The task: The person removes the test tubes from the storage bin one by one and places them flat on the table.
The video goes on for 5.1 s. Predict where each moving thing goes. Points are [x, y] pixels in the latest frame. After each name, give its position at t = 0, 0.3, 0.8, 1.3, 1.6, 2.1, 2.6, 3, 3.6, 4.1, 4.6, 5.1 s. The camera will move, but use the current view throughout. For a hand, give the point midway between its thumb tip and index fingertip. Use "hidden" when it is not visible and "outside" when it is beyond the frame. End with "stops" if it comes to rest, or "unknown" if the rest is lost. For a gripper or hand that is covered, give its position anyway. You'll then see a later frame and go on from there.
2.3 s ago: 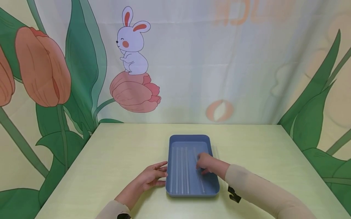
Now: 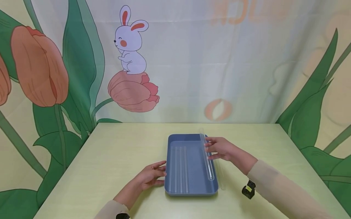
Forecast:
clear test tube: [207, 155] [211, 153] [220, 152] [227, 153] [228, 155] [228, 160] [226, 163] [225, 164] [224, 166] stops
right hand: [198, 140] [202, 138] [209, 137] [216, 140] [217, 143] [217, 147] [216, 150] stops

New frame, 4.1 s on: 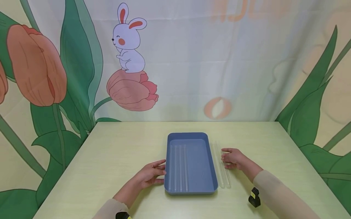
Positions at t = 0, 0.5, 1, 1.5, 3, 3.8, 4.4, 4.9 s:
right hand: [213, 150] [213, 150] [213, 150] [214, 147] [207, 135] [193, 139] [185, 145] [181, 149]

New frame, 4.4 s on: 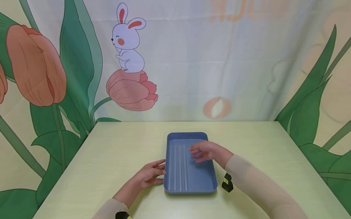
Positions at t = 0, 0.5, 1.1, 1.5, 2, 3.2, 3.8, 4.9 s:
clear test tube: [184, 168] [184, 168] [184, 168] [184, 168] [185, 167] [191, 160] [201, 156] [220, 154]
right hand: [184, 144] [181, 149] [179, 153] [180, 153] [180, 152] [186, 145] [193, 141] [210, 138]

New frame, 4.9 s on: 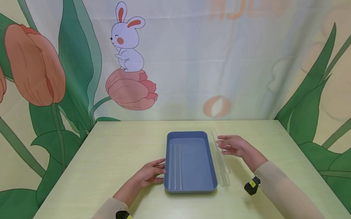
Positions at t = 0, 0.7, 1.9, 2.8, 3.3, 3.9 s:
clear test tube: [220, 153] [227, 154] [227, 162] stops
right hand: [210, 137] [215, 140] [216, 146] [215, 147] [216, 147] [218, 144]

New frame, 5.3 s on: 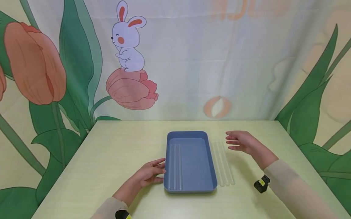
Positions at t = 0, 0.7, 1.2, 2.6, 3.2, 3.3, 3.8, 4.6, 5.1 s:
clear test tube: [179, 167] [179, 167] [179, 167] [179, 167] [179, 167] [179, 167] [178, 165] [182, 158] [190, 158]
right hand: [217, 131] [201, 131] [190, 135] [176, 146] [175, 148] [174, 149] [174, 147] [178, 140] [184, 138]

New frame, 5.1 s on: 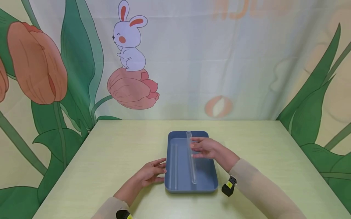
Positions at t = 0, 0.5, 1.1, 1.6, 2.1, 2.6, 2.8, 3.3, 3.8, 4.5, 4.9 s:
clear test tube: [191, 158] [202, 158] [220, 158] [231, 157] [233, 157] [233, 160] stops
right hand: [185, 138] [195, 138] [210, 139] [219, 139] [221, 140] [220, 142] [220, 143] [220, 145] [220, 145] [222, 142] [228, 136]

